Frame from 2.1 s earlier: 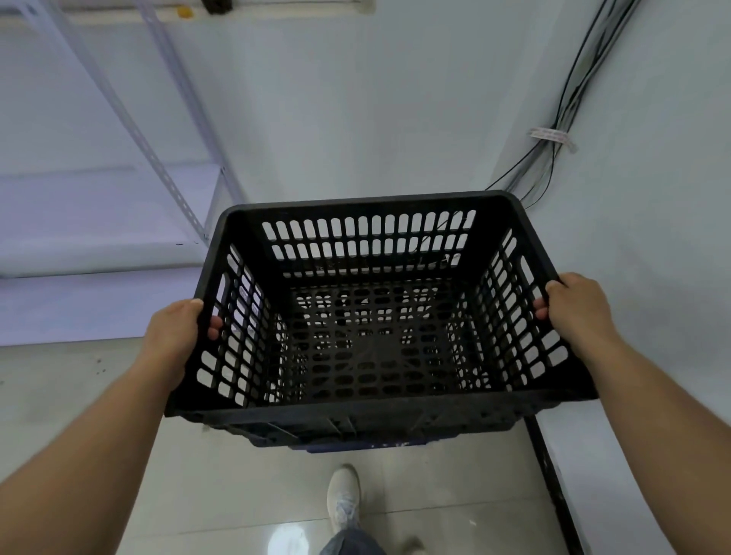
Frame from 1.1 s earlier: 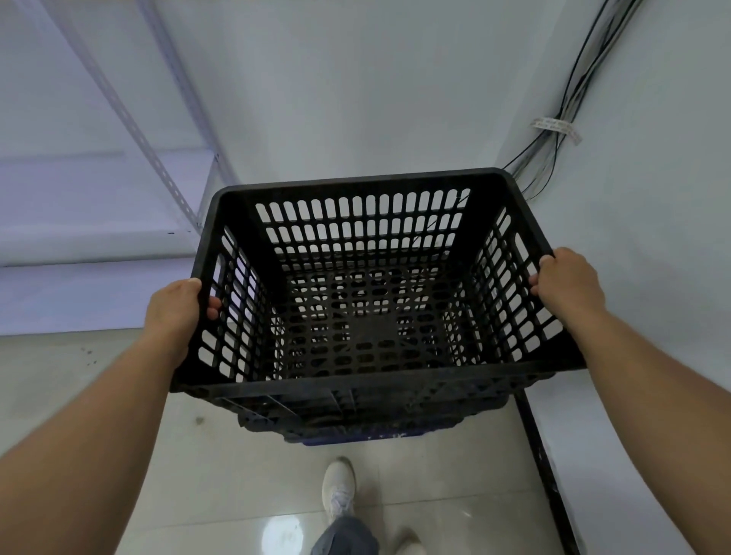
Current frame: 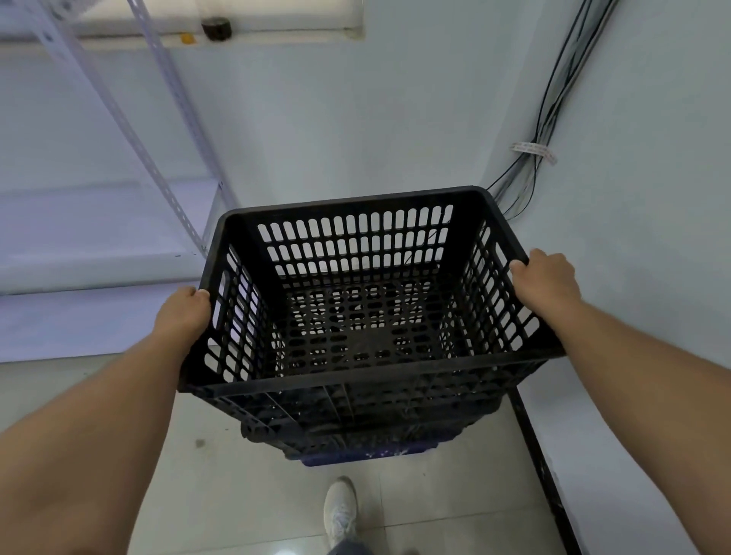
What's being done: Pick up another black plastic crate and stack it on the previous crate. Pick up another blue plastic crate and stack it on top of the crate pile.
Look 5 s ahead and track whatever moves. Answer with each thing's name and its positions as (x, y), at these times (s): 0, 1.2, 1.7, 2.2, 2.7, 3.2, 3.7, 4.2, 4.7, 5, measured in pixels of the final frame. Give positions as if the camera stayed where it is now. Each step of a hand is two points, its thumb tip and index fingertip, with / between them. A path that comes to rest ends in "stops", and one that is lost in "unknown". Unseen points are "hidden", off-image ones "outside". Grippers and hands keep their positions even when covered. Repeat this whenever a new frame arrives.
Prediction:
black plastic crate: (365, 307) (298, 402) (298, 402) hidden hidden hidden hidden hidden hidden hidden
left hand: (198, 291)/(205, 301) (462, 505)/(462, 489) unknown
right hand: (522, 258)/(532, 265) outside unknown

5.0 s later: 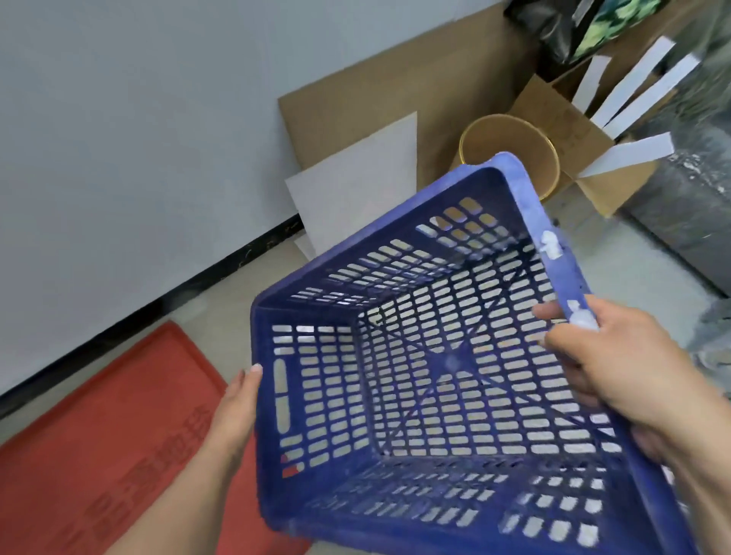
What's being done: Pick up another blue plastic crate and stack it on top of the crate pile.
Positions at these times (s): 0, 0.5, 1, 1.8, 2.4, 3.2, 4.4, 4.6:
blue plastic crate: (451, 366) (370, 373) (185, 454) outside outside outside hidden hidden
left hand: (258, 356)/(251, 361) (132, 386)/(148, 392) outside outside outside outside unknown
right hand: (547, 336)/(533, 317) (494, 329)/(479, 307) (306, 353)/(297, 359) (115, 441)/(124, 451) (104, 475)/(124, 485) (84, 481)/(102, 490) unknown

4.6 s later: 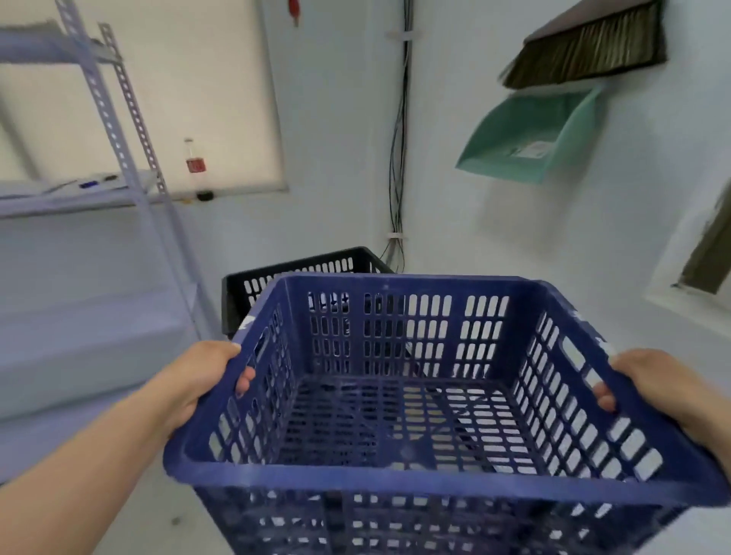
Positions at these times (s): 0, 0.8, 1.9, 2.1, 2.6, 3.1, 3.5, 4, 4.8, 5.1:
blue plastic crate: (417, 412) (319, 251) (315, 232) (311, 234) stops
left hand: (236, 348)/(251, 372) (146, 181)/(162, 198) (201, 203)/(211, 212) (194, 204)/(204, 212) (189, 211)/(199, 219) (191, 200)/(201, 209) (190, 207)/(200, 216) (187, 209)/(197, 218) (196, 204)/(203, 214) (197, 205)/(206, 214)
right hand: (615, 365)/(605, 389) (457, 169)/(450, 192) (395, 179)/(392, 191) (389, 183)/(386, 194) (377, 181)/(375, 194) (380, 182)/(376, 193) (377, 181)/(374, 192) (369, 178)/(366, 190) (381, 185)/(379, 195) (380, 183)/(378, 192)

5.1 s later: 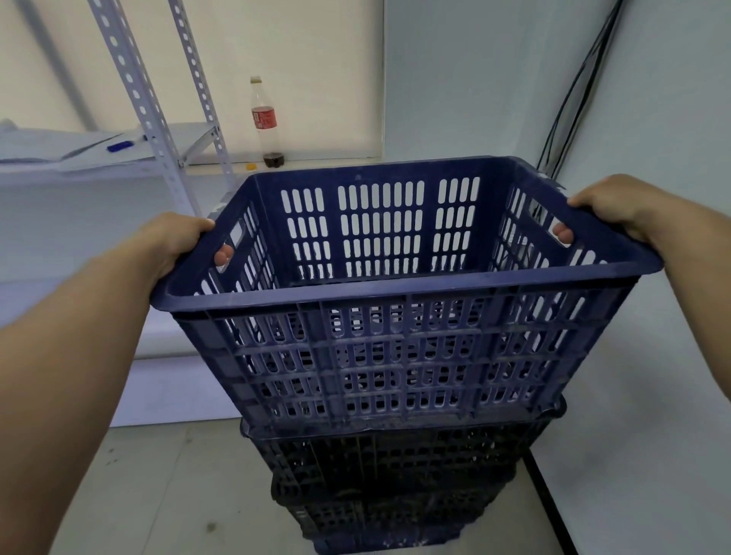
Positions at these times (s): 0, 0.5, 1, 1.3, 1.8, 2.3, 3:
left hand: (214, 227)/(230, 242) (211, 232)/(226, 254) (214, 234)/(228, 267) (210, 236)/(224, 267) (211, 233)/(223, 261) (212, 241)/(224, 270) (240, 250)/(224, 225)
right hand: (571, 207)/(565, 228) (577, 205)/(565, 217) (579, 204)/(559, 213) (577, 202)/(557, 212) (577, 205)/(562, 212) (577, 207)/(564, 218) (546, 232)/(559, 197)

